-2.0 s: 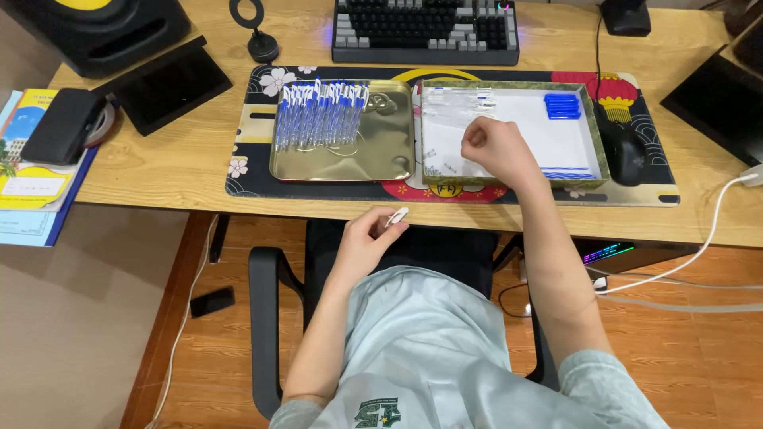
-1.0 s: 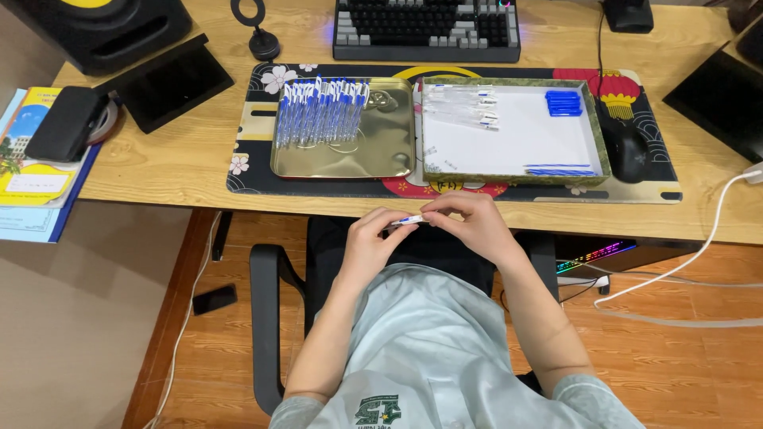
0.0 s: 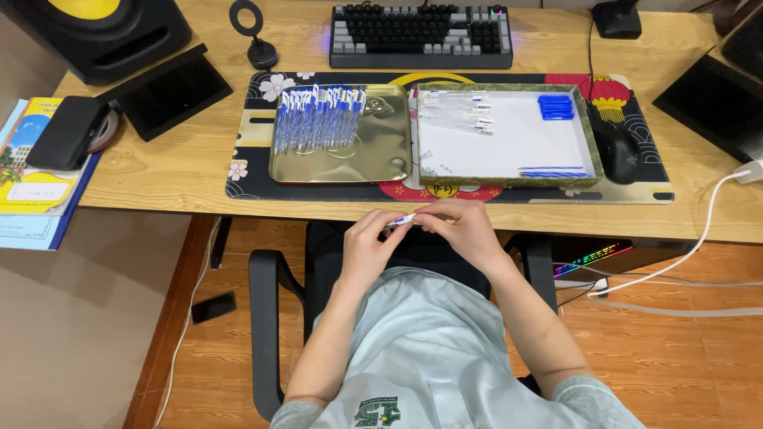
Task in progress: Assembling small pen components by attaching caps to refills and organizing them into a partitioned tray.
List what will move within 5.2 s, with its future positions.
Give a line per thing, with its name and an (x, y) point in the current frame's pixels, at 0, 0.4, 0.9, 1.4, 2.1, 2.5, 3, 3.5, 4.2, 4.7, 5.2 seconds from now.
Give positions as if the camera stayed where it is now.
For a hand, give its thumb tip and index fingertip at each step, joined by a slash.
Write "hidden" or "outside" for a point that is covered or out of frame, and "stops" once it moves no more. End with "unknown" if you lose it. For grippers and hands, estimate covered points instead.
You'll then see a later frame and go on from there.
clear pen barrel with white clip: (401, 222) (401, 222) (407, 223) (411, 223) (406, 222) (407, 236) (401, 229) (410, 227) (406, 226) (403, 222) (413, 220)
blue ink refill: hidden hidden hidden hidden (504, 171) (440, 233) (450, 219) (459, 202) (451, 205) (443, 206) hidden
left hand: (408, 223)/(408, 217) (408, 222)/(406, 216) (415, 224)/(413, 219) (419, 227)/(418, 221) (417, 225)/(414, 217) (425, 237)/(426, 229) (413, 230)/(413, 225) (419, 231)/(423, 217) (416, 228)/(423, 214) (416, 226)/(407, 219) (414, 228)/(417, 215)
right hand: (416, 219)/(414, 214) (417, 219)/(414, 215) (476, 175)/(474, 177) (550, 178)/(546, 175) (510, 177)/(502, 171) (448, 235)/(439, 229) (457, 222)/(446, 213) (477, 192)/(466, 193) (468, 193)/(457, 196) (460, 197)/(458, 195) (534, 130)/(524, 122)

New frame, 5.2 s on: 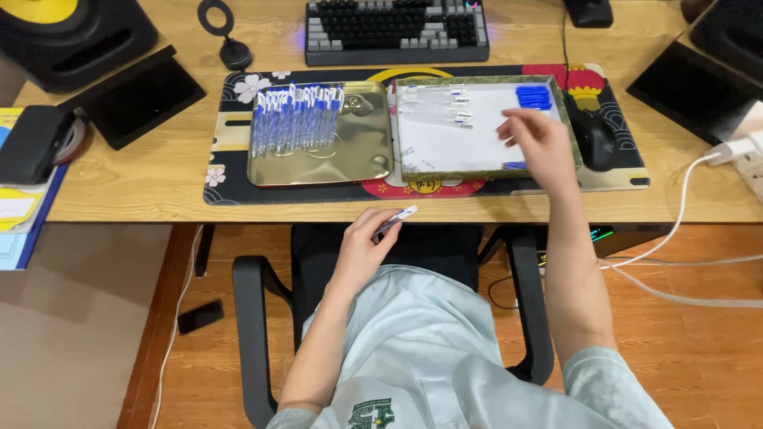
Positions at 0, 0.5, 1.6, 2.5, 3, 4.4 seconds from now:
right hand: (512, 122)/(502, 114) (538, 111)/(535, 105) (530, 114)/(533, 114) (540, 81)/(539, 84) (525, 100)/(534, 104) (583, 75)/(580, 63)

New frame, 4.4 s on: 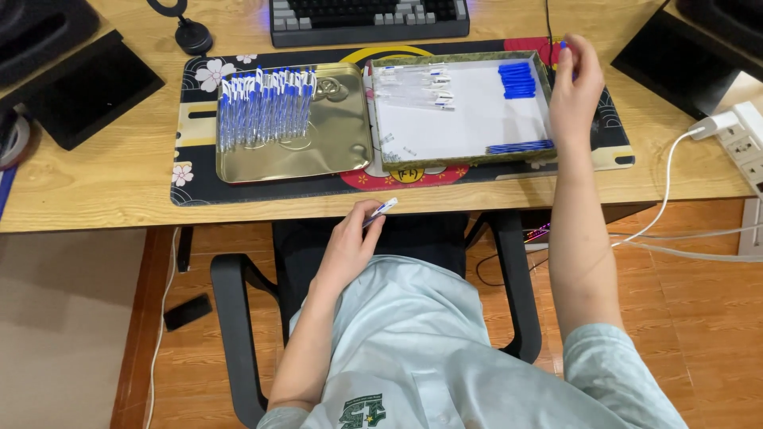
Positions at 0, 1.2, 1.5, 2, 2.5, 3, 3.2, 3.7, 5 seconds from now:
clear pen barrel with white clip: (379, 212) (371, 216) (362, 221) (373, 215) (376, 210) (366, 200) (361, 201) (362, 200) (373, 204)
blue pen cap: (563, 45) (406, 197) (394, 210) (389, 208) (392, 205) hidden hidden hidden hidden
left hand: (381, 221)/(380, 209) (378, 221)/(371, 209) (379, 220)/(369, 217) (374, 219)/(378, 207) (359, 214)/(370, 207) (355, 209)/(361, 192) (353, 209)/(359, 194) (354, 209)/(358, 197) (368, 213)/(364, 203)
right hand: (568, 50)/(564, 37) (393, 203)/(395, 193) (384, 214)/(382, 203) (392, 205)/(379, 201) (392, 221)/(382, 189) (397, 211)/(381, 185) (397, 204)/(381, 179) (397, 206)/(381, 190) (416, 186)/(389, 186)

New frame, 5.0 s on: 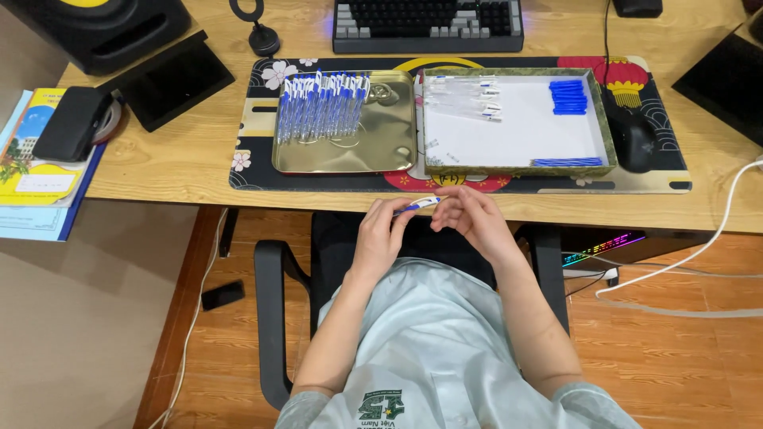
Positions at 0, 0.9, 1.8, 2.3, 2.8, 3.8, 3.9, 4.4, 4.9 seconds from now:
clear pen barrel with white clip: (418, 205) (425, 210) (352, 76) (348, 77) hidden hidden hidden hidden hidden
left hand: (413, 213)/(410, 203) (421, 217)/(417, 208) (348, 88)/(353, 81) (341, 98)/(348, 99) (343, 104)/(347, 104) (474, 108)/(477, 109) (475, 106)/(479, 106) (479, 112)/(482, 104) (374, 143)/(380, 131)
right hand: (462, 192)/(435, 190) (462, 195)/(435, 201) (481, 179)/(464, 183) (476, 181)/(463, 183) (475, 181)/(462, 184) (478, 180)/(464, 179) (478, 181)/(464, 180) (477, 184)/(463, 183) (471, 126)/(463, 120)

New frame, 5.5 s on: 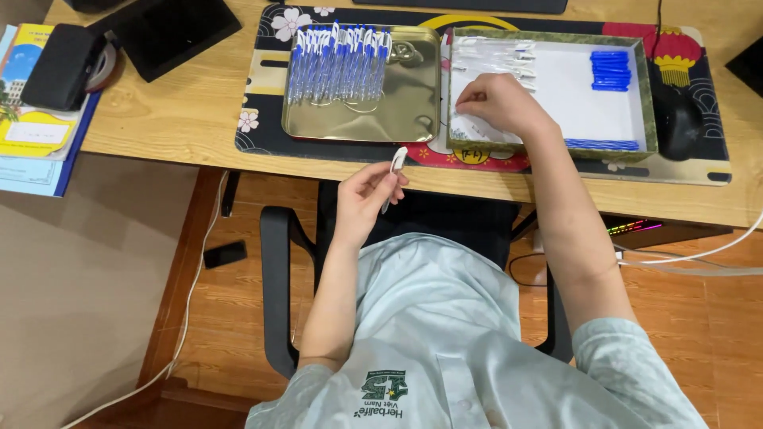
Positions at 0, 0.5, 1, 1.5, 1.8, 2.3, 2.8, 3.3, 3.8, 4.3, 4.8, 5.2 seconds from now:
clear pen barrel with white clip: (393, 174) (401, 166) (418, 177) (433, 186) (430, 188) (419, 180) (419, 179) (412, 173) (413, 172) (456, 195) (442, 189) (448, 187)
small metal spring: hidden (472, 97) (456, 162) hidden hidden hidden hidden hidden hidden hidden hidden hidden
blue ink refill: hidden hidden hidden hidden hidden hidden hidden (598, 124) (593, 126) (512, 179) (502, 182) (523, 160)
left hand: (394, 177)/(400, 167) (400, 175)/(403, 162) (421, 184)/(420, 170) (437, 192)/(439, 182) (439, 193)/(440, 181) (424, 186)/(426, 175) (424, 184)/(427, 174) (418, 178)/(419, 170) (418, 179)/(420, 170) (473, 206)/(472, 184) (451, 194)/(452, 188) (456, 195)/(456, 172)
right hand: (458, 109)/(456, 109) (478, 97)/(473, 102) (465, 166)/(457, 156) (463, 179)/(456, 169) (456, 180)/(449, 171) (573, 115)/(573, 117) (609, 141)/(601, 147) (602, 130)/(602, 136) (604, 126)/(594, 138) (520, 182)/(511, 177) (516, 184)/(508, 174) (522, 161)/(510, 159)

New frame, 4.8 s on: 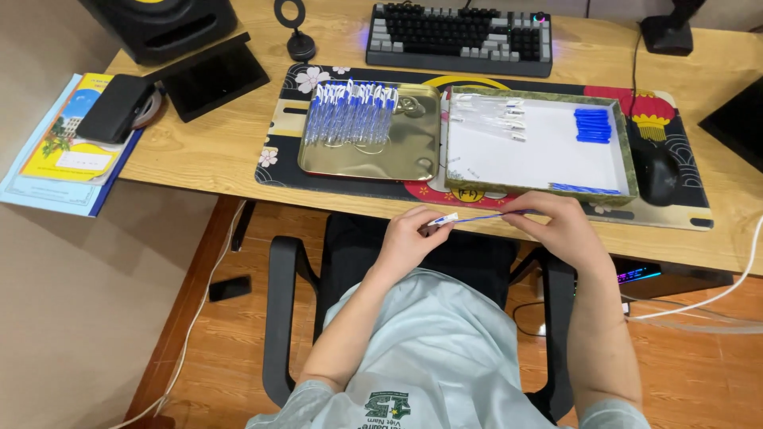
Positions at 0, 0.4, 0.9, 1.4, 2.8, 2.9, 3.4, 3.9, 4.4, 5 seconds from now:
clear pen barrel with white clip: (440, 222) (445, 219) (457, 218) (456, 213) (449, 214) (445, 210) (453, 221) (451, 220) stops
blue ink refill: (494, 216) (512, 197) (500, 202) hidden hidden hidden hidden hidden hidden hidden
blue pen cap: hidden hidden hidden hidden (575, 150) (573, 138) (491, 210) (487, 210) (478, 212) (470, 213)
left hand: (449, 226)/(449, 221) (452, 227)/(453, 206) (458, 223)/(463, 211) (461, 219)/(467, 205) (457, 217)/(460, 210) (451, 214)/(455, 198) (462, 224)/(470, 211) stops
right hand: (507, 218)/(499, 209) (511, 197)/(501, 195) (490, 205)/(485, 203) (502, 193)/(476, 183) (582, 148)/(581, 146) (579, 144)/(578, 136) (488, 214)/(480, 206) stops

